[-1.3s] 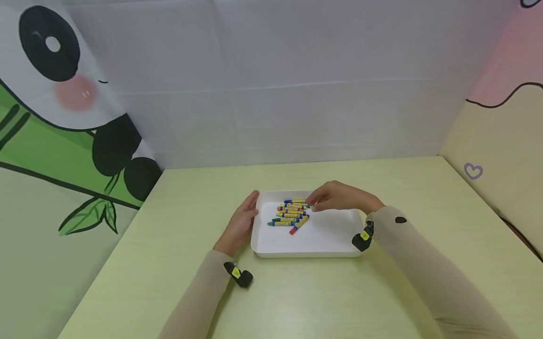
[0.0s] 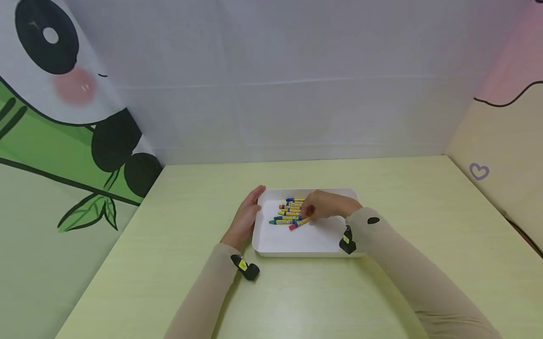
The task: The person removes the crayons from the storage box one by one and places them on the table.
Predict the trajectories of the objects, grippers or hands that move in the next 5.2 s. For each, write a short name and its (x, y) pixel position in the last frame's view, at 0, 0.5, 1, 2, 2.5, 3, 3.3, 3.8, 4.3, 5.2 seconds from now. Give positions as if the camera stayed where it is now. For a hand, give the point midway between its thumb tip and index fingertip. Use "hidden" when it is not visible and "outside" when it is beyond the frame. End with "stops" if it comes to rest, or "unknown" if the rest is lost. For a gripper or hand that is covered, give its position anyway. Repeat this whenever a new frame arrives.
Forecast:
red crayon: (300, 223) (300, 224) (302, 218) (342, 187) (363, 184) (380, 185) (382, 193) (383, 196) (382, 197) hidden
right hand: (299, 221) (301, 224) (303, 218) (343, 191) (363, 190) (377, 191) (378, 198) (379, 202) (377, 201) (337, 180)

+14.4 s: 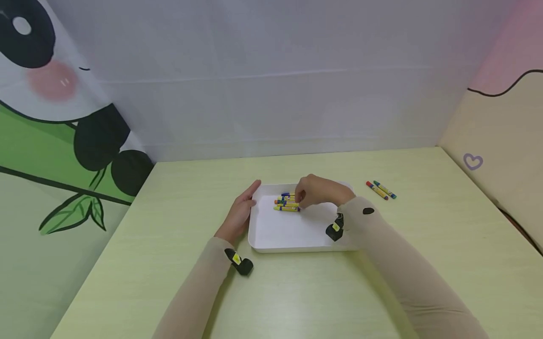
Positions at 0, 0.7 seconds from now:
dark green crayon: (294, 197) (321, 181)
right hand: (291, 206) (322, 185)

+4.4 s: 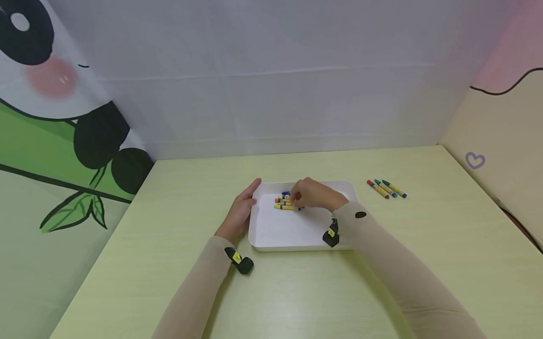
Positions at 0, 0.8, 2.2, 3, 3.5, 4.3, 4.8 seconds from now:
yellow-green crayon: (287, 207) (288, 210) (339, 175) (373, 186) (376, 193) stops
right hand: (285, 206) (286, 211) (338, 179) (369, 191) (373, 198) (373, 192) (354, 177)

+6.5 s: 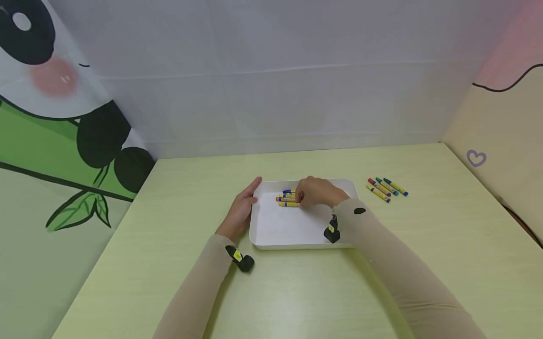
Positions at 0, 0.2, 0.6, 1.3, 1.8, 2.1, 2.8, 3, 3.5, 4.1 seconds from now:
yellow crayon: (291, 204) (292, 204) (304, 187) (350, 170) (368, 187) (375, 196) (378, 199) (378, 199) (378, 199) hidden
right hand: (292, 205) (292, 203) (304, 189) (350, 176) (367, 193) (374, 203) (371, 195) (363, 189) (337, 181) (304, 188)

